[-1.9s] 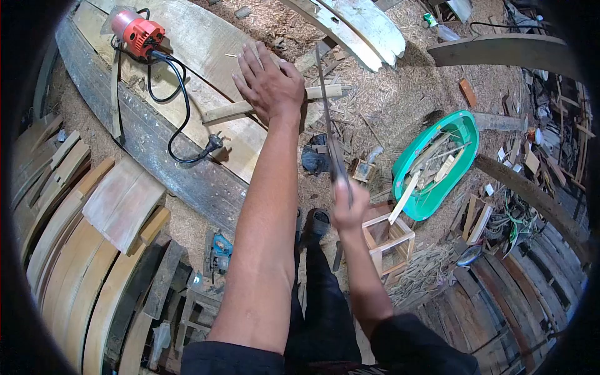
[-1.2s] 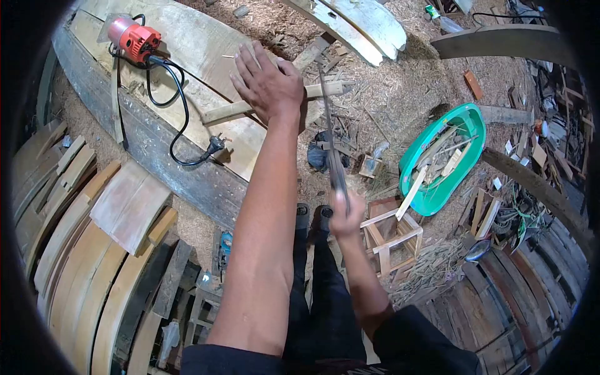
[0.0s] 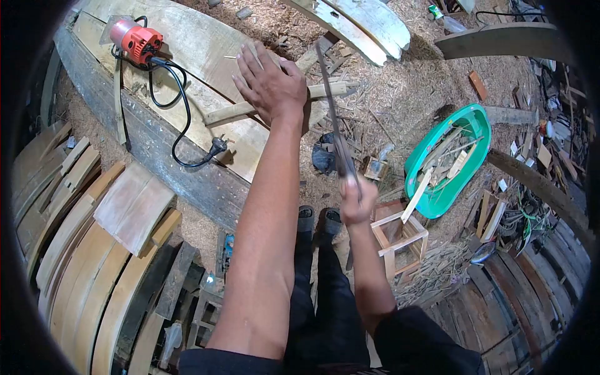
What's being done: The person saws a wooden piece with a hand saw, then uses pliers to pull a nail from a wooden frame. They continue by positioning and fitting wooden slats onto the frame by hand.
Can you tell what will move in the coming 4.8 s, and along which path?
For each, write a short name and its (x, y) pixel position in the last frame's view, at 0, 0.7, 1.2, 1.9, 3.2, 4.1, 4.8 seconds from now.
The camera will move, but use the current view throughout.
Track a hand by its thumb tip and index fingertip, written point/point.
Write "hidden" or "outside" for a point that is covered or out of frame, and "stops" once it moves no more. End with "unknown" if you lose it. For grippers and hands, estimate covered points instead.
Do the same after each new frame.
hand saw: (337, 133) (337, 152) (338, 164) (333, 124) (364, 199) (369, 255) (344, 168)
narrow pale wooden slat: (275, 101) (275, 101) (274, 101) (275, 101) (273, 116) (273, 116) (273, 101)
left hand: (283, 60)/(257, 42) (284, 60)/(258, 43) (285, 62)/(259, 44) (283, 61)/(256, 43) (342, 160)/(338, 175) (308, 225)/(314, 233) (294, 69)/(263, 51)
right hand: (348, 177)/(344, 190) (344, 201)/(341, 212) (345, 217)/(342, 224) (343, 167)/(341, 183) (358, 254)/(363, 254) (381, 295)/(369, 300) (343, 208)/(346, 215)

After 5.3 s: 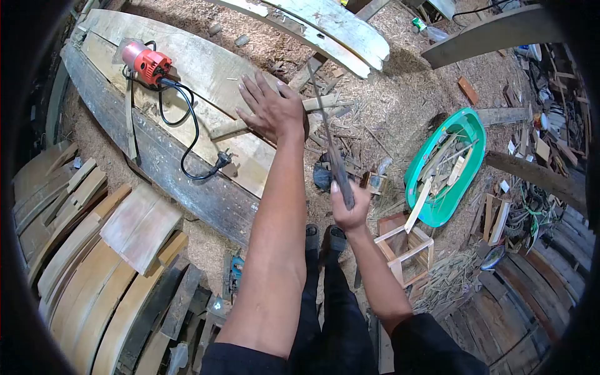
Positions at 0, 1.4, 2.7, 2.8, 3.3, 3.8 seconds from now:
hand saw: (329, 136) (329, 132) (327, 140) (327, 140) (327, 131) (332, 154)
left hand: (280, 84)/(255, 70) (268, 71)/(229, 73) (281, 76)/(249, 67) stops
right hand: (334, 185)/(340, 197) (336, 181)/(341, 192) (333, 182)/(337, 193) (330, 183)/(334, 194) (330, 172)/(335, 185) (337, 198)/(340, 207)

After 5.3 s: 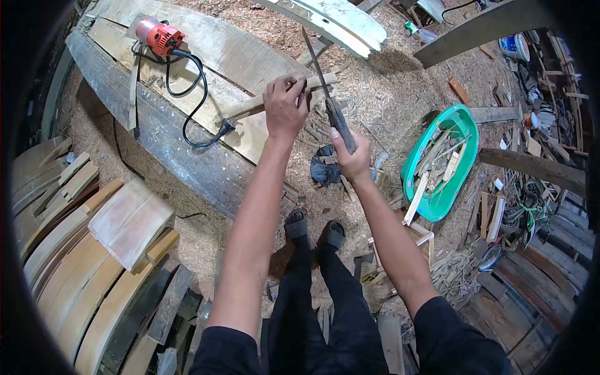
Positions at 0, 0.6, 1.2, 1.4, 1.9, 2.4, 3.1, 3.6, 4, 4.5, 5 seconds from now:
hand saw: (329, 97) (333, 94) (339, 126) (333, 111) (332, 110) (344, 124) (320, 128) (325, 136) (326, 143) (331, 159) (333, 160)
narrow pale wooden slat: (277, 96) (281, 94) (280, 93) (278, 94) (279, 94) (276, 114) (261, 127) stops
left hand: (304, 91)/(304, 78) (311, 115)/(299, 80) (309, 114)/(296, 81) (311, 110)/(297, 81) (312, 109)/(297, 82) (307, 108)/(307, 93) (286, 123)/(286, 108) (280, 97)/(257, 80) (276, 92)/(255, 77) stops
right hand: (333, 133)/(340, 147) (343, 129)/(348, 144) (348, 162)/(350, 176) (344, 149)/(347, 164) (343, 149)/(346, 164) (353, 160)/(351, 174) (331, 164)/(335, 177) (340, 175)/(341, 188) (339, 185)/(340, 196) (345, 206)/(346, 214) (346, 203)/(347, 211)

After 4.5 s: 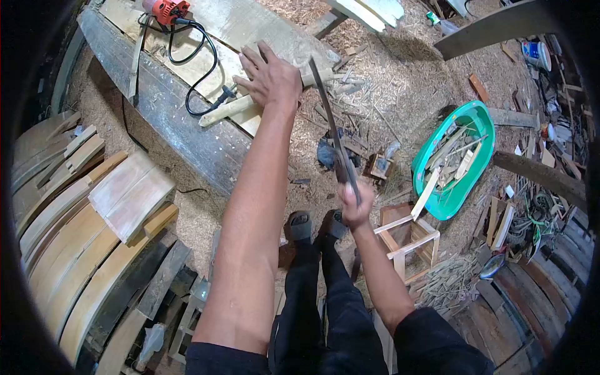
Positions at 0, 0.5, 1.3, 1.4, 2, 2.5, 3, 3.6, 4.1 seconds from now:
hand saw: (335, 136) (336, 136) (339, 141) (332, 119) (325, 106) (332, 126) (338, 144) (323, 100) (322, 95)
right hand: (345, 189)/(346, 198) (348, 185)/(347, 196) (352, 194)/(351, 203) (344, 168)/(344, 178) (334, 151)/(337, 163) (342, 176)/(340, 181) (346, 189)/(346, 198) (335, 144)/(337, 156) (334, 137)/(337, 150)

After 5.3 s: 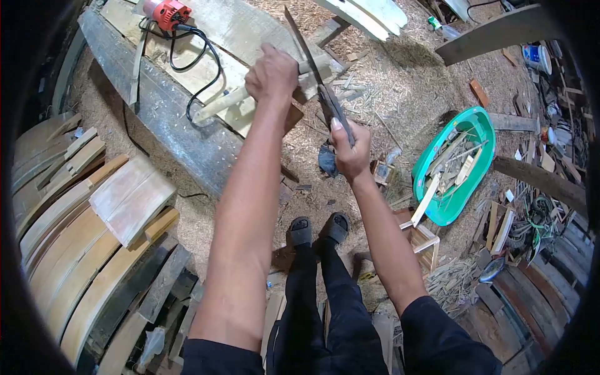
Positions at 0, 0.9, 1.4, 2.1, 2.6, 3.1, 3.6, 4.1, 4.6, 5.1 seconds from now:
hand saw: (320, 82) (339, 94) (321, 131) (320, 124) (315, 115) (320, 120) (331, 152) (323, 125) (354, 118) (350, 114)
narrow pale wooden slat: (260, 86) (257, 104) (255, 106) (255, 106) (255, 104) (256, 105) (256, 105) (256, 107) (276, 92) (275, 93)
left hand: (280, 52)/(270, 56) (275, 66)/(270, 72) (275, 65)/(269, 74) (275, 67)/(269, 74) (276, 66)/(269, 75) (273, 64)/(250, 48) (272, 66)/(252, 49) (284, 63)/(279, 81) (296, 51)/(288, 55) (288, 52)/(267, 37)
right hand: (334, 121)/(336, 139) (352, 142)/(350, 158) (338, 179)/(338, 191) (335, 168)/(339, 182) (334, 163)/(336, 178) (334, 167)/(339, 185) (342, 206)/(345, 214) (336, 173)/(338, 185) (364, 165)/(363, 181) (368, 158)/(369, 175)

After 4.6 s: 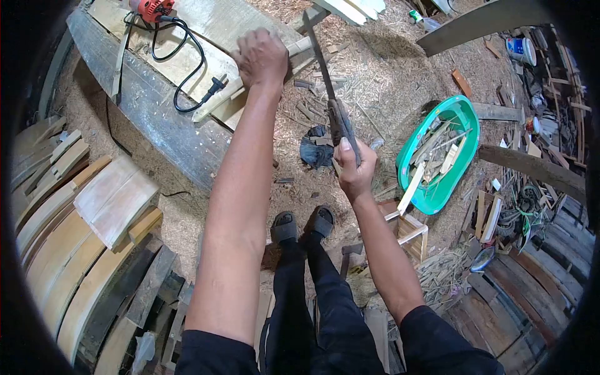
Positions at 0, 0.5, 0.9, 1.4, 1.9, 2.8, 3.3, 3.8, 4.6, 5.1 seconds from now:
hand saw: (331, 94) (327, 92) (332, 83) (341, 94) (329, 80) (318, 69) (329, 84) (331, 85) (323, 74) (333, 90)
left hand: (273, 34)/(266, 40) (265, 37)/(246, 24) (268, 36)/(246, 21) (265, 34)/(241, 23) (258, 33)/(236, 24) stops
right hand: (343, 140)/(343, 159) (348, 134)/(350, 153) (358, 122)/(361, 142) (373, 135)/(375, 152) (359, 118)/(363, 135) (348, 107)/(356, 123) (361, 128)/(368, 145) (358, 128)/(360, 138) (349, 114)/(354, 129) (362, 135)/(369, 148)

